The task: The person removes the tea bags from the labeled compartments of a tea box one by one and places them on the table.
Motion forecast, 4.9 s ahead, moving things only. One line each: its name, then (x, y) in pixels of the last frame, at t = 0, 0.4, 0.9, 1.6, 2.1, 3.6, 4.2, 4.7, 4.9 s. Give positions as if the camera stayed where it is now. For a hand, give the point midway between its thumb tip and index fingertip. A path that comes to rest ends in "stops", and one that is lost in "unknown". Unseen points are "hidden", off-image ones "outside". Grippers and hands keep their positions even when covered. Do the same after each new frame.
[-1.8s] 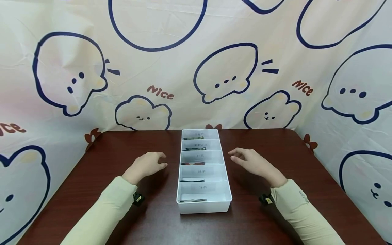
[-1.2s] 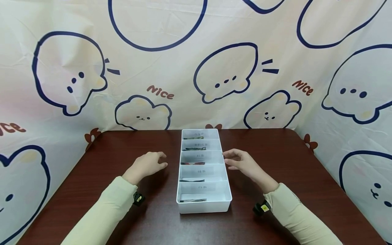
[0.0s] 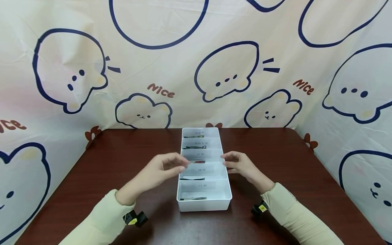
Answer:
white-label tea bag: (194, 199) (194, 199) (194, 199) (196, 198) (195, 188) (167, 144) (169, 148) stops
left hand: (183, 167) (189, 190) (191, 200) (189, 199) (187, 180) (161, 135) (165, 140) stops

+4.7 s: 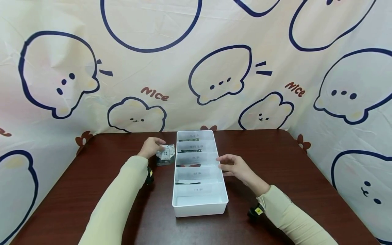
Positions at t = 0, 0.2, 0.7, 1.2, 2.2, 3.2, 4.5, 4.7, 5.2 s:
green-label tea bag: (188, 182) (188, 182) (188, 182) (188, 182) (188, 182) (188, 182) (178, 161) (167, 148) (147, 139)
left hand: (161, 146) (160, 145) (160, 144) (160, 144) (167, 144) (178, 183) (169, 149) (156, 135) (137, 130)

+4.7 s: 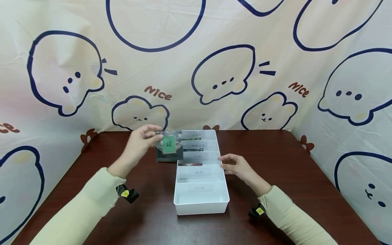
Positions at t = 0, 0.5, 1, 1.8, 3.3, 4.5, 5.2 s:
green-label tea bag: (169, 146) (150, 137) (146, 145) (146, 152) (148, 155) hidden (147, 155)
left hand: (159, 133) (140, 128) (136, 137) (137, 145) (138, 148) (172, 140) (178, 163)

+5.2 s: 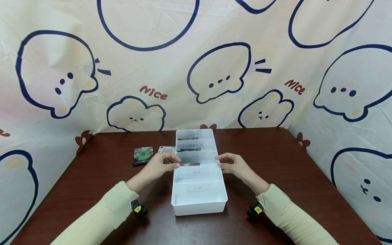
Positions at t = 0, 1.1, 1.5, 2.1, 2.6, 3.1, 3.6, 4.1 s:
red-label tea bag: (190, 164) (190, 164) (188, 161) (182, 149) (167, 139) (140, 134) (122, 143) (118, 152)
left hand: (176, 163) (178, 164) (177, 159) (171, 139) (157, 125) (129, 122) (110, 132) (106, 141)

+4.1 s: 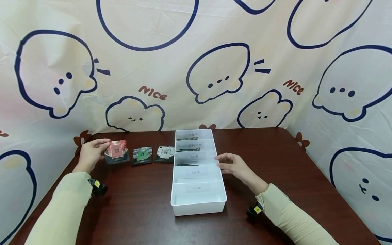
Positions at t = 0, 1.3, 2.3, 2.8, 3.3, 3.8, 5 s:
left hand: (105, 141) (109, 151) (109, 155) (109, 151) (123, 131) (150, 129) (180, 166)

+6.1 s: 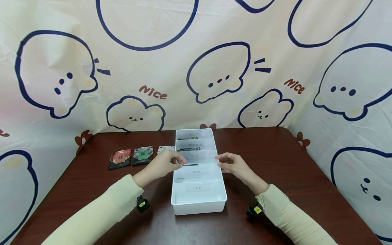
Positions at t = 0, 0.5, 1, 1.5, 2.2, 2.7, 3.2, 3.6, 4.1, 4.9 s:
red-label tea bag: (190, 164) (191, 164) (191, 163) (190, 161) (179, 144) (165, 147) (155, 154) (155, 164) (159, 174) (163, 178)
left hand: (180, 166) (181, 166) (181, 165) (183, 162) (171, 135) (157, 133) (149, 143) (149, 152) (155, 163) (160, 168)

